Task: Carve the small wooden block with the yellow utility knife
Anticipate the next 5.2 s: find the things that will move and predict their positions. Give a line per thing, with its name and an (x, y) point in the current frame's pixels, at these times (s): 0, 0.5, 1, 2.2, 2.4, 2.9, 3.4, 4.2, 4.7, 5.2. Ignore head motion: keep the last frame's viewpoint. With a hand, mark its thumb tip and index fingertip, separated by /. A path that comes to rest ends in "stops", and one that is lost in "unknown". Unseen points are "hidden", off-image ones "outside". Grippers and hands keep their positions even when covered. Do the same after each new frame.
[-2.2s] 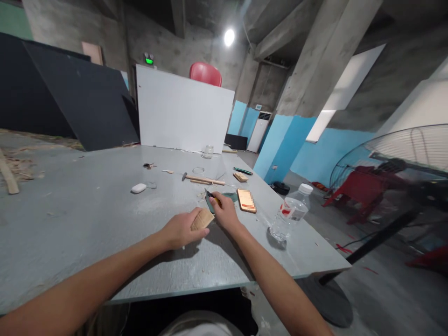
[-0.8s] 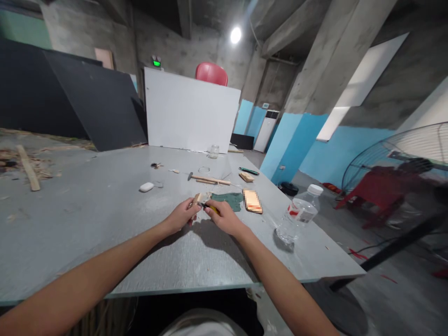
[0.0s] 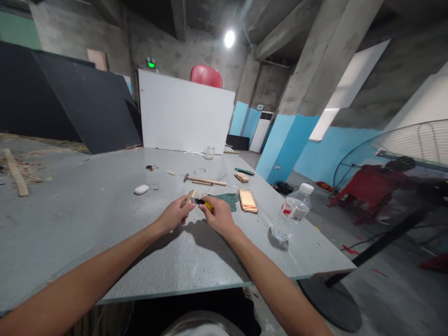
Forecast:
small wooden block: (189, 198) (202, 217) (193, 204) (192, 201) (192, 201) (195, 203) (190, 198) (191, 202) stops
yellow utility knife: (206, 204) (221, 192) (211, 204) (207, 210) (208, 208) (213, 199) (210, 201) (207, 206) stops
left hand: (194, 203)/(191, 208) (205, 222)/(202, 224) (199, 209)/(198, 205) (198, 208)/(197, 205) (198, 207)/(196, 206) (203, 215)/(199, 214) (193, 197)/(198, 205) unknown
right hand: (200, 205)/(199, 202) (219, 193)/(218, 192) (205, 202)/(205, 205) (199, 210)/(200, 214) (199, 207)/(200, 209) (211, 196)/(211, 194) (205, 200)/(206, 203) (201, 207)/(200, 210) stops

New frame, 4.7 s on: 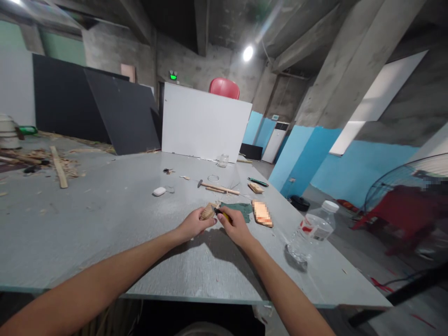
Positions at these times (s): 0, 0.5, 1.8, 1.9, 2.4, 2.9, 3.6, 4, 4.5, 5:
small wooden block: (207, 212) (208, 209) (218, 231) (219, 233) (207, 206) (210, 209) (212, 205) (226, 236) (210, 209) (208, 209)
yellow utility knife: (224, 215) (222, 217) (223, 210) (245, 199) (231, 209) (222, 217) (223, 213) (247, 204) (229, 212) (224, 218)
right hand: (217, 213)/(216, 218) (215, 216)/(214, 220) (224, 205)/(224, 204) (238, 200)/(236, 201) (226, 207)/(224, 210) (216, 217)/(217, 223) (214, 212)/(214, 210) (242, 199)/(240, 202) (223, 210)/(222, 214) (217, 216)/(218, 221)

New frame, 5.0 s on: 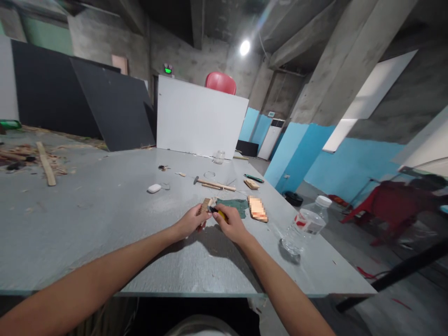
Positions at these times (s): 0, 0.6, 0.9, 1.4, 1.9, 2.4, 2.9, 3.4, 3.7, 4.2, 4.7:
small wooden block: (205, 206) (202, 206) (206, 210) (207, 211) (202, 208) (204, 209) (212, 222) (205, 212) (203, 207) stops
yellow utility knife: (220, 214) (219, 213) (225, 204) (228, 205) (221, 213) (216, 219) (223, 209) (223, 207) (219, 214) (219, 214) (228, 202)
right hand: (213, 212)/(214, 217) (212, 212)/(212, 210) (222, 202)/(222, 201) (223, 203)/(223, 205) (213, 211)/(215, 216) (208, 221)/(211, 226) (217, 208)/(219, 215) (218, 206)/(219, 213) (212, 213)/(216, 220) (211, 214)/(212, 216) (223, 201)/(223, 203)

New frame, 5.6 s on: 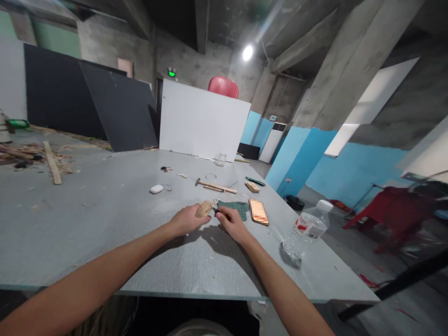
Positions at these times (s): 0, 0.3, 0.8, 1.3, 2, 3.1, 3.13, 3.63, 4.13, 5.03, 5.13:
small wooden block: (204, 209) (205, 210) (203, 206) (216, 232) (216, 226) (213, 214) (213, 214) (213, 214) (212, 213) (203, 205) (204, 206)
yellow utility knife: (222, 214) (219, 217) (222, 211) (247, 211) (223, 217) (214, 210) (214, 209) (213, 210) (214, 215) (218, 218) (217, 219)
left hand: (209, 217)/(204, 216) (210, 218)/(207, 216) (209, 212)/(205, 213) (218, 246)/(214, 232) (222, 236)/(222, 230) (219, 222)/(219, 217) (219, 222)/(219, 217) (218, 220)/(218, 217) (218, 221)/(217, 219) (210, 220)/(204, 206) (208, 221)/(205, 209)
right hand: (216, 213)/(220, 221) (213, 217)/(217, 225) (214, 211)/(214, 209) (245, 196)/(242, 204) (223, 204)/(223, 210) (249, 211)/(266, 202) (250, 212)/(266, 203) (251, 209)/(263, 199) (210, 220)/(207, 212) (216, 221)/(215, 220) (217, 222)/(216, 222)

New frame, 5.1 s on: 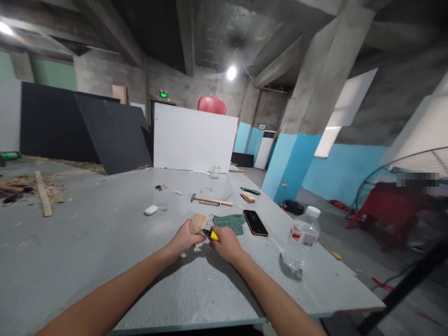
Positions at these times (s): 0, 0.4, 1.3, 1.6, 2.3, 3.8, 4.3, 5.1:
small wooden block: (198, 224) (198, 219) (190, 216) (194, 221) (195, 222) (195, 221) (196, 217) (196, 221)
yellow utility knife: (213, 235) (214, 227) (210, 224) (209, 229) (212, 229) (212, 229) (213, 218) (215, 220)
left hand: (204, 239)/(200, 226) (203, 236)/(199, 230) (200, 225)/(193, 222) (203, 232)/(197, 227) (198, 236)/(197, 230) (198, 238)/(196, 229) (201, 227)/(198, 223) (202, 236)/(200, 225)
right hand: (213, 239)/(212, 238) (215, 227)/(214, 223) (204, 224)/(210, 224) (203, 229)/(207, 232) (203, 230)/(210, 231) (205, 230)/(212, 232) (206, 219)/(214, 222) (209, 219)/(216, 228)

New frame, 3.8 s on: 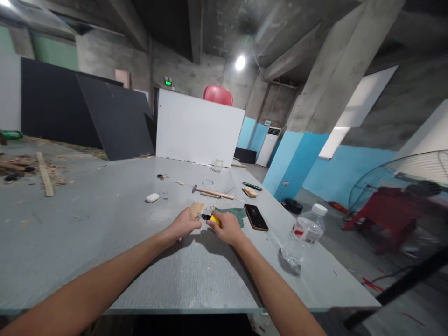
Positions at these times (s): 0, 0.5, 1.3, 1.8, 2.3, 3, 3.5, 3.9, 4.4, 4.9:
small wooden block: (197, 211) (198, 206) (198, 211) (197, 212) (205, 219) (197, 212) (221, 245) (194, 208) (197, 211) (198, 214)
yellow utility knife: (214, 219) (215, 209) (217, 212) (214, 217) (220, 214) (215, 219) (248, 204) (211, 220) (212, 221) (215, 218)
left hand: (199, 227)/(197, 218) (203, 217)/(200, 213) (204, 226)/(201, 215) (205, 224)/(200, 218) (210, 234)/(206, 227) (202, 226)/(199, 220) (214, 267)/(220, 246) (202, 220)/(197, 213) (203, 223)/(200, 216) (205, 226)/(201, 220)
right hand: (206, 220)/(213, 223) (207, 210)/(215, 213) (211, 209)/(217, 219) (206, 217)/(215, 225) (213, 213)/(221, 222) (207, 220)/(218, 227) (242, 197)/(243, 209) (203, 219)/(212, 226) (203, 222)/(213, 229) (207, 218)/(217, 226)

